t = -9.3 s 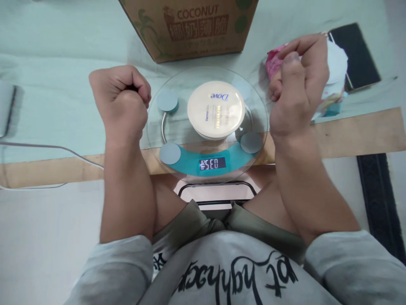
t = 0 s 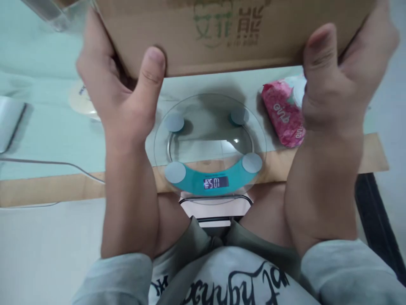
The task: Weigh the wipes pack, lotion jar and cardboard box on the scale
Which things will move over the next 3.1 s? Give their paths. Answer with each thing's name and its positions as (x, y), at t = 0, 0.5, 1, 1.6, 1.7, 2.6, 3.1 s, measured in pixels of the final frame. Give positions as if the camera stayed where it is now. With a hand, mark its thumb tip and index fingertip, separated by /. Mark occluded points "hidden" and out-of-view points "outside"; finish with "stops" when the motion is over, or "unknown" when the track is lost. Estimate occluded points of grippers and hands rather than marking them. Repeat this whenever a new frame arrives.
brown coconut cardboard box: (225, 30) (205, 46) (207, 54) stops
pink wipes pack with white lid: (292, 108) (292, 108) (248, 123) (211, 136) (210, 137) (216, 133) (216, 133)
right hand: (319, 36)/outside (261, 47)/(271, 28) unknown

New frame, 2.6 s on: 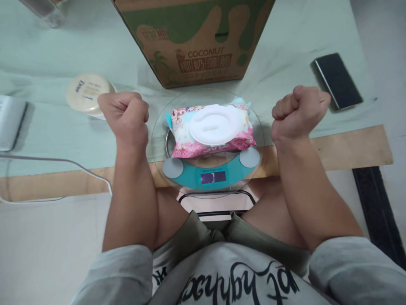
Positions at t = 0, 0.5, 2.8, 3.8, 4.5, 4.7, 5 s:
cream Dove lotion jar: (89, 94) (89, 94) (95, 92) (215, 133) stops
pink wipes pack with white lid: (211, 129) (211, 129) (302, 94) (304, 103) stops
left hand: (143, 108)/(125, 122) (142, 99)/(124, 119) (124, 106)/(68, 81) (127, 106)/(111, 128) (168, 111)/(137, 130) (171, 99)/(154, 127) (176, 102)/(171, 101)
right hand: (292, 89)/(304, 103) (310, 76)/(315, 95) (273, 92)/(298, 40) (250, 102)/(283, 125) (246, 105)/(277, 128) (246, 104)/(278, 126) (246, 103)/(280, 125)

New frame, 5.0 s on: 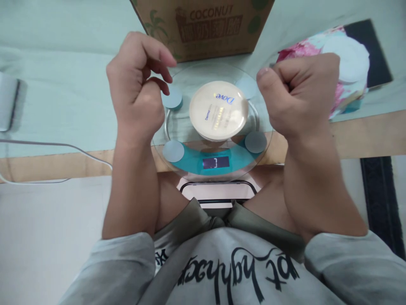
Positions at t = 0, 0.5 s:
left hand: (175, 73)/(169, 71) (191, 75)/(185, 82)

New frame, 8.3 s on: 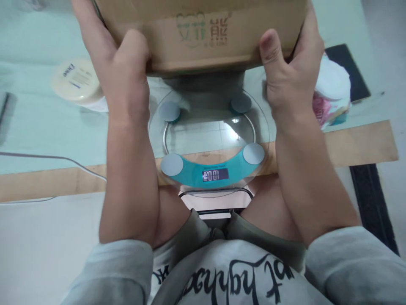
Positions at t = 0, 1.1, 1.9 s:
brown coconut cardboard box: (203, 32) (201, 46) (201, 46)
pink wipes pack with white lid: (329, 93) hidden (220, 122)
left hand: (122, 31)/outside (119, 37)/(109, 57) (144, 88)/(116, 107)

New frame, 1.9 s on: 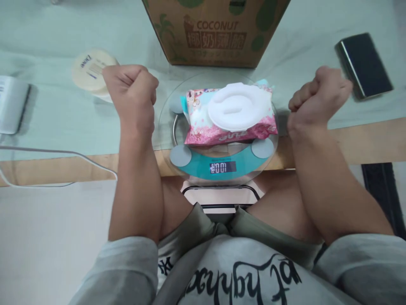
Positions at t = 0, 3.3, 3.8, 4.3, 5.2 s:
cream Dove lotion jar: (93, 73) (93, 73) (143, 71) (198, 68) (224, 109)
pink wipes pack with white lid: (230, 114) (269, 83) (320, 60) (330, 69) (330, 69)
right hand: (328, 56)/(312, 92) (283, 89)/(291, 45) (295, 72)/(328, 20) (270, 84)/(279, 51) (259, 85)/(277, 95)

